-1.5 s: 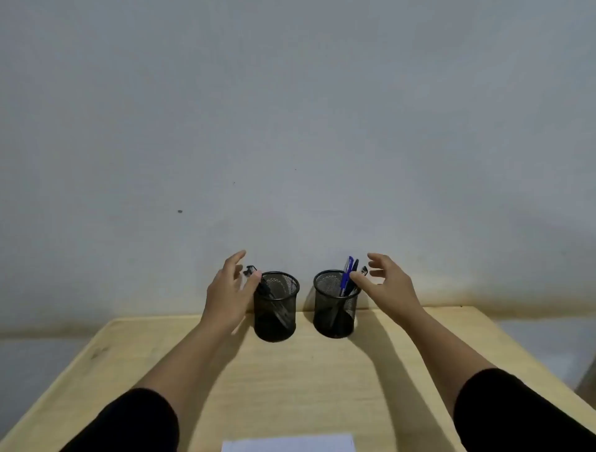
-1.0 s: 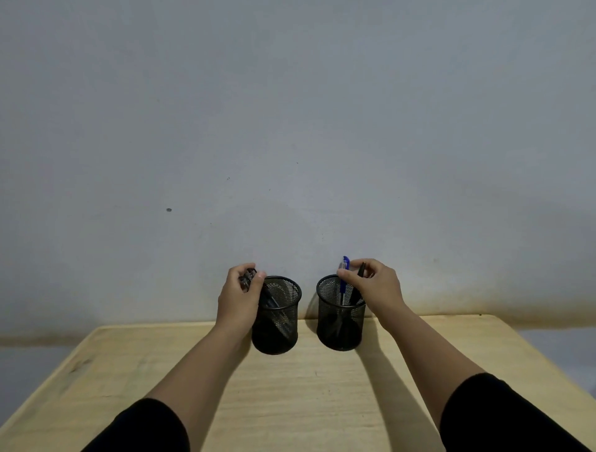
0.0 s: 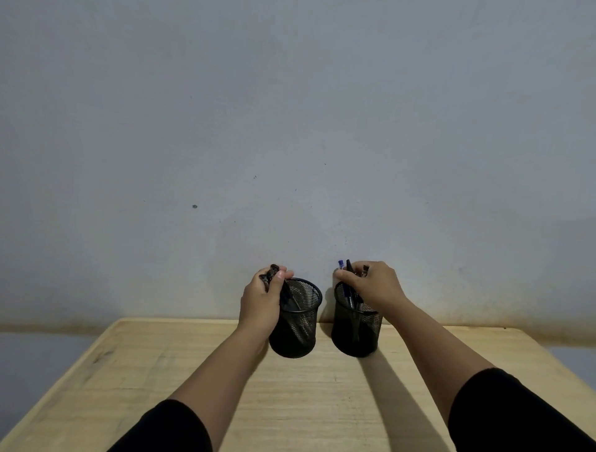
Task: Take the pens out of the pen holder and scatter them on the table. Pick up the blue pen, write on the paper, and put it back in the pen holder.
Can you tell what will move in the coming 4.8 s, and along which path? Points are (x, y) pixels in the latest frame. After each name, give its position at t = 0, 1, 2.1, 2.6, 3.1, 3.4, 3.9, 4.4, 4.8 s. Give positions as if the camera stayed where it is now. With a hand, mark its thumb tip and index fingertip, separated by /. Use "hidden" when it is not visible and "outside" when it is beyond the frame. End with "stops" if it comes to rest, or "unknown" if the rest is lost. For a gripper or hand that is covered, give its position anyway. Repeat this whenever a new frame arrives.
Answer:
blue pen: (347, 293) (359, 378) (297, 406) (297, 406) (297, 406) (297, 406) (301, 395) (289, 366) (261, 374)
clear pen with black grip: (287, 308) (253, 390) (261, 430) (262, 437) (241, 448) stops
clear pen with black grip: hidden (253, 378) (249, 403) (254, 403) (252, 407) (237, 408) (229, 415) stops
clear pen with black grip: (359, 296) (372, 410) (353, 430) outside outside outside stops
clear pen with black grip: hidden (263, 355) (273, 381) stops
solid black pen: (354, 291) (372, 419) outside outside stops
left hand: (283, 268)/(288, 269) (222, 324)/(222, 319) (239, 380)/(235, 382) (245, 389)/(242, 389) (248, 389)/(244, 390) (262, 386)/(256, 391) (304, 409)/(296, 416) (272, 347)/(257, 307) (234, 368)/(227, 372)
right hand: (336, 269)/(352, 286) (385, 338)/(392, 371) (354, 366)/(370, 381) (365, 371)/(387, 396) (372, 411)/(390, 416) (349, 405)/(362, 395) (304, 386)/(303, 377) (294, 379)/(293, 348) (323, 382)/(312, 363)

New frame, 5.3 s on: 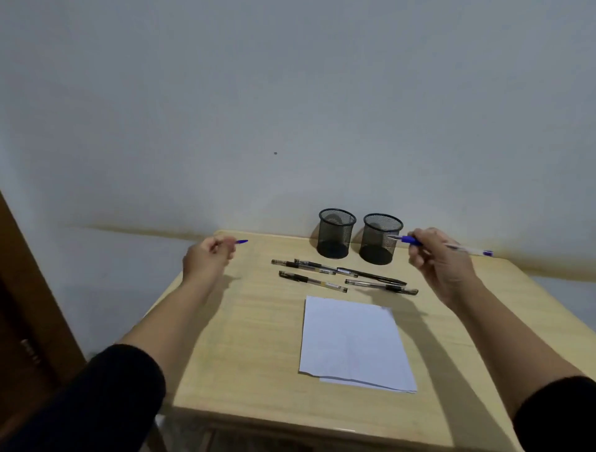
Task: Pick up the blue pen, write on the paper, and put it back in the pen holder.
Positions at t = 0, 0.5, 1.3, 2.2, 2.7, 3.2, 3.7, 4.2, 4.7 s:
blue pen: (440, 245) (377, 281) (345, 278) (340, 282) (342, 281) (343, 282) (359, 271) (363, 257) (363, 258)
blue pen cap: (237, 242) (274, 294) (275, 296) (275, 296) (275, 296) (275, 296) (276, 295) (310, 264) (322, 268)
left hand: (235, 237)/(242, 242) (276, 294)/(275, 285) (319, 317)/(308, 296) (318, 316)/(309, 293) (318, 316)/(309, 293) (318, 316)/(308, 293) (277, 294)/(276, 290) (312, 267)/(316, 264) (332, 264)/(338, 263)
right hand: (409, 228)/(410, 236) (343, 280)/(342, 282) (326, 288)/(321, 297) (321, 292)/(318, 300) (324, 291)/(321, 299) (324, 290)/(321, 296) (339, 273)/(330, 278) (346, 256)/(348, 259) (350, 255)/(353, 260)

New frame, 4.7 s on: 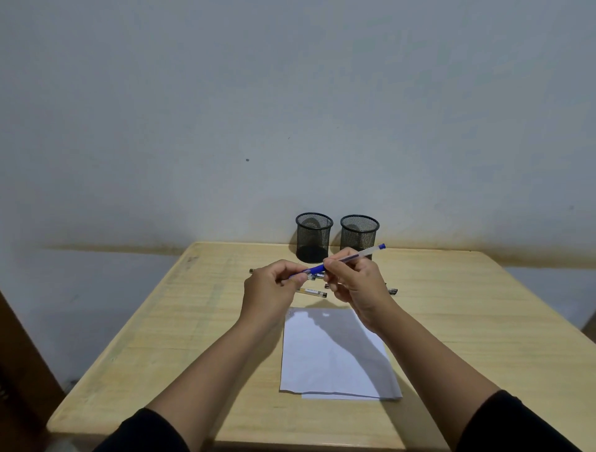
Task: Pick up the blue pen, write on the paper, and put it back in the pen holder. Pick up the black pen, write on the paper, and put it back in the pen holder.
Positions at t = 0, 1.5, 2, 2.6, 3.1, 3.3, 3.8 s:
blue pen: (335, 263) (312, 201) (309, 225) stops
clear pen with black grip: (305, 291) (305, 291) (305, 291) (283, 290) (304, 258) (312, 263) (357, 269)
clear and black pen cap: hidden hidden hidden (260, 287) (269, 266) (273, 271) (256, 292)
left hand: (306, 271)/(311, 269) (319, 228)/(299, 212) (309, 227)/(288, 217) (268, 287)/(272, 285) (276, 266)/(281, 265) (275, 271)/(281, 271) (257, 293)/(265, 293)
right hand: (324, 261)/(326, 265) (310, 201)/(312, 201) (309, 208)/(309, 209) (291, 287)/(290, 287) (298, 250)/(296, 258) (305, 256)/(304, 263) (345, 261)/(329, 262)

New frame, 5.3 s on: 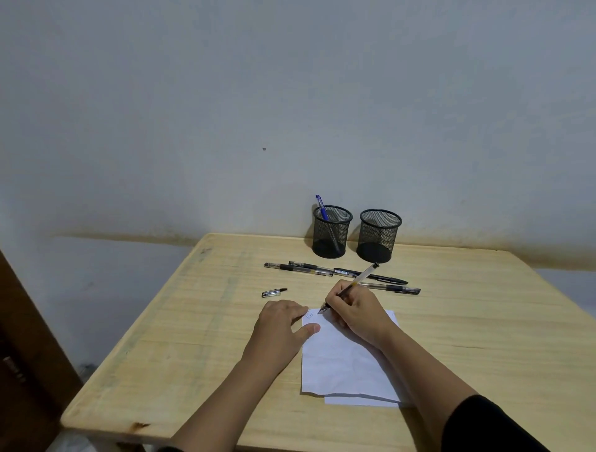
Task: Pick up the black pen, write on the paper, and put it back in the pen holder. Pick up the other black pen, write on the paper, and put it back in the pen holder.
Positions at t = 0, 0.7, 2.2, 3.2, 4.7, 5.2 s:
clear pen with black grip: (350, 286) (352, 287) (356, 253) (348, 176) (326, 222) (326, 222)
clear pen with black grip: (298, 269) (298, 269) (298, 269) (298, 269) (290, 258) (400, 226)
clear and black pen cap: (274, 293) (274, 293) (311, 266) hidden hidden hidden
clear and black pen cap: hidden hidden hidden hidden (264, 258) (239, 262)
left hand: (317, 319)/(308, 298) (317, 318)/(307, 298) (308, 263)/(319, 264) (334, 221)/(307, 201) (266, 259)/(273, 259) (242, 252)/(251, 254)
right hand: (330, 296)/(330, 308) (334, 294)/(332, 306) (336, 253)/(343, 259) (345, 177)/(346, 179) (300, 258)/(298, 258) (382, 218)/(376, 224)

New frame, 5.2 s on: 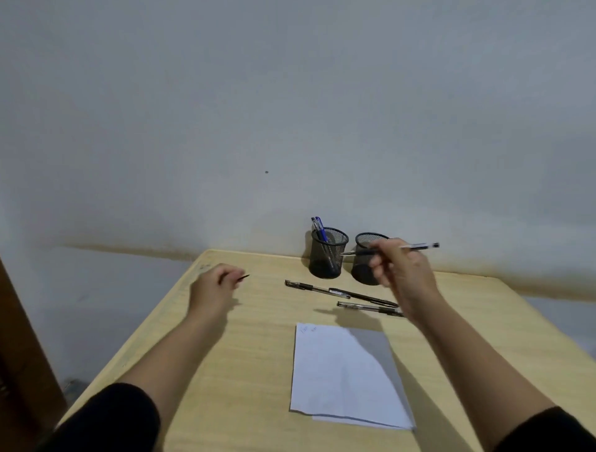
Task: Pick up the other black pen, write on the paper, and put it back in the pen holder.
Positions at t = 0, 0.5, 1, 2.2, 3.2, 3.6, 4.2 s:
clear pen with black grip: (390, 250) (385, 302) (353, 298) (351, 302) (357, 271) (356, 271) (328, 278)
clear and black pen cap: (237, 279) (273, 315) (273, 318) (273, 318) (303, 282) (311, 282) (299, 265)
left hand: (241, 269)/(250, 271) (275, 311)/(281, 311) (315, 344)/(303, 320) (315, 342)/(303, 318) (298, 283)/(305, 280) (313, 275)/(320, 276) (296, 263)/(305, 263)
right hand: (375, 242)/(368, 247) (358, 300)/(355, 300) (334, 302)/(330, 313) (336, 313)/(333, 323) (336, 271)/(338, 277) (333, 271)/(337, 276) (340, 276)/(332, 276)

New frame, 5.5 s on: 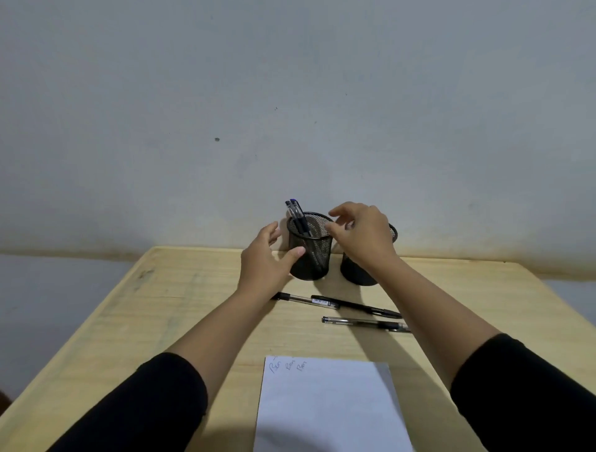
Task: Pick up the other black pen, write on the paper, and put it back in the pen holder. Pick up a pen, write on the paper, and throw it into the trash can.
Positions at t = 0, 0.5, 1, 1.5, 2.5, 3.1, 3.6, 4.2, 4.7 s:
clear pen with black grip: (367, 323) (367, 327) (386, 296) (352, 298) (399, 333) (418, 364) (374, 330) (355, 333) (357, 332)
clear and black pen cap: hidden hidden hidden hidden (237, 290) (237, 358) (233, 354) stops
left hand: (303, 249)/(277, 222) (341, 318)/(345, 311) (341, 302)/(352, 300) (354, 273)/(352, 259) (228, 276)/(239, 274) (229, 336)/(242, 343) (315, 393)/(303, 355) (313, 393)/(298, 351) (313, 392)/(298, 350)
right hand: (324, 220)/(327, 214) (380, 321)/(376, 315) (397, 287)/(405, 284) (346, 303)/(344, 303) (351, 304)/(352, 325) (369, 346)/(356, 347) (338, 333)/(330, 348) (330, 347)/(322, 357) (330, 345)/(325, 354)

